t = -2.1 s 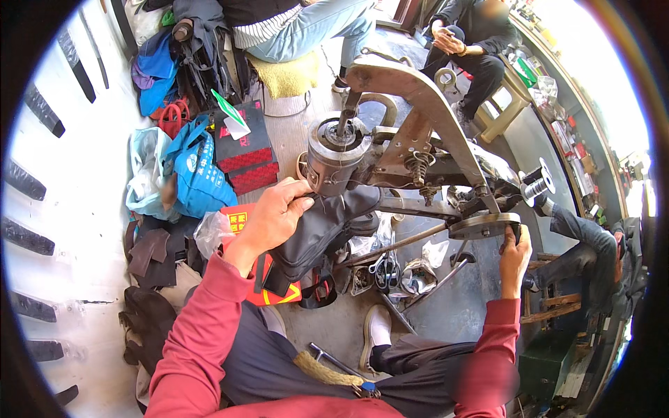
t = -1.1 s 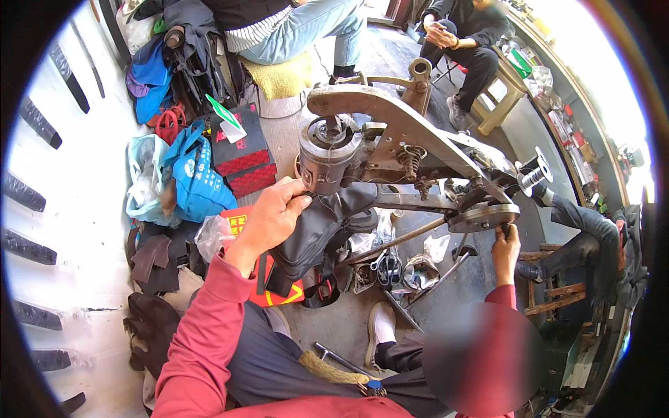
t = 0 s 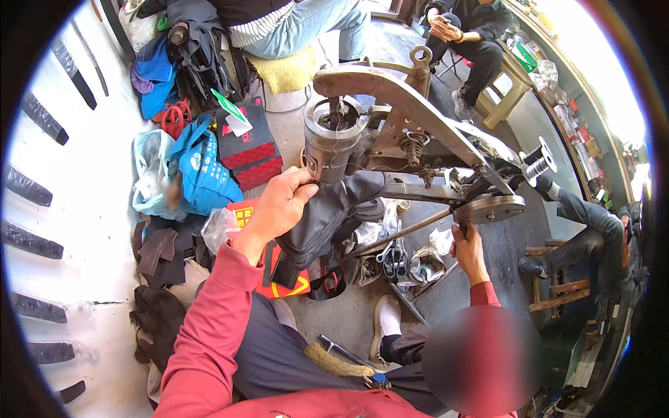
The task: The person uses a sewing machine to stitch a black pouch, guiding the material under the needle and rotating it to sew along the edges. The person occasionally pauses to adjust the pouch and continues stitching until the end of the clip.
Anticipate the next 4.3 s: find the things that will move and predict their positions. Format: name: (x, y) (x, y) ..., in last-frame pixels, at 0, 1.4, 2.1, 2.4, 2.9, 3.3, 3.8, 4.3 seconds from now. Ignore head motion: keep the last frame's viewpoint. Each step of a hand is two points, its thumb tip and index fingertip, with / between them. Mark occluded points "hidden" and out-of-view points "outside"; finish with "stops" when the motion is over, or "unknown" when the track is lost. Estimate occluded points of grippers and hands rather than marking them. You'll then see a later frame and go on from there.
left hand: (315, 189)/(314, 184) (316, 190)/(300, 185) (312, 190)/(304, 187) (313, 189)/(307, 187) (313, 191)/(305, 190) (308, 203)/(300, 191) (313, 204)/(306, 196) (316, 211)/(301, 195)
right hand: (454, 228)/(456, 228) (381, 223)/(378, 207) (358, 202)/(358, 214) (364, 197)/(370, 214) (352, 204)/(357, 217) (352, 199)/(357, 210) (356, 199)/(362, 209) (359, 198)/(364, 209)

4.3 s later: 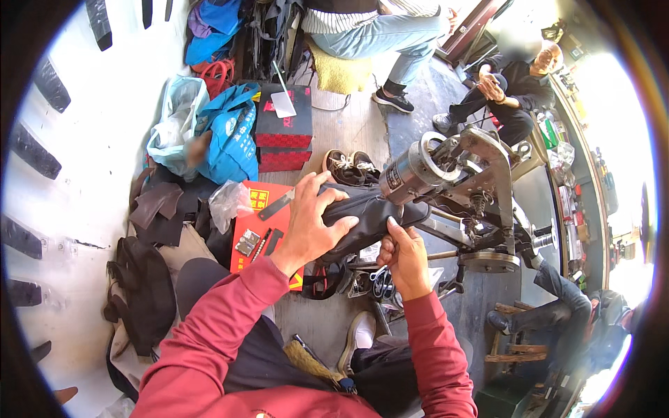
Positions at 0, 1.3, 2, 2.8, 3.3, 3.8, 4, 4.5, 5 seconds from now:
left hand: (349, 219)/(341, 199) (349, 206)/(343, 200) stops
right hand: (392, 220)/(391, 230) (404, 230)/(404, 235) (391, 209)/(397, 223) (450, 265)/(451, 272) (504, 270)/(506, 269) (455, 266)/(454, 273) (481, 262)/(479, 270) (477, 272)/(476, 272) (504, 266)/(501, 269)

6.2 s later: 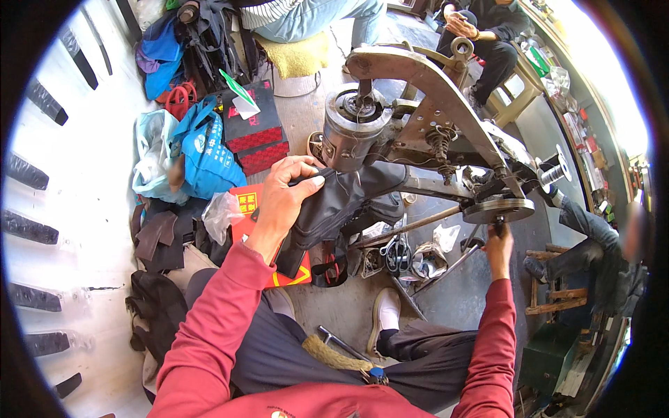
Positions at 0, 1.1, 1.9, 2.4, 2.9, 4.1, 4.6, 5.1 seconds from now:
left hand: (320, 184)/(317, 178) (322, 184)/(319, 178) (321, 184)/(319, 179) (321, 183)/(318, 171) (326, 182)/(326, 164) (328, 179)/(333, 163) (329, 181)/(331, 166) (330, 181)/(328, 167)
right hand: (491, 224)/(492, 220) (509, 221)/(508, 222) (519, 217)/(517, 218) (465, 226)/(465, 225) (411, 231)/(414, 215) (465, 225)/(468, 228) (525, 213)/(523, 213) (467, 225)/(467, 226)

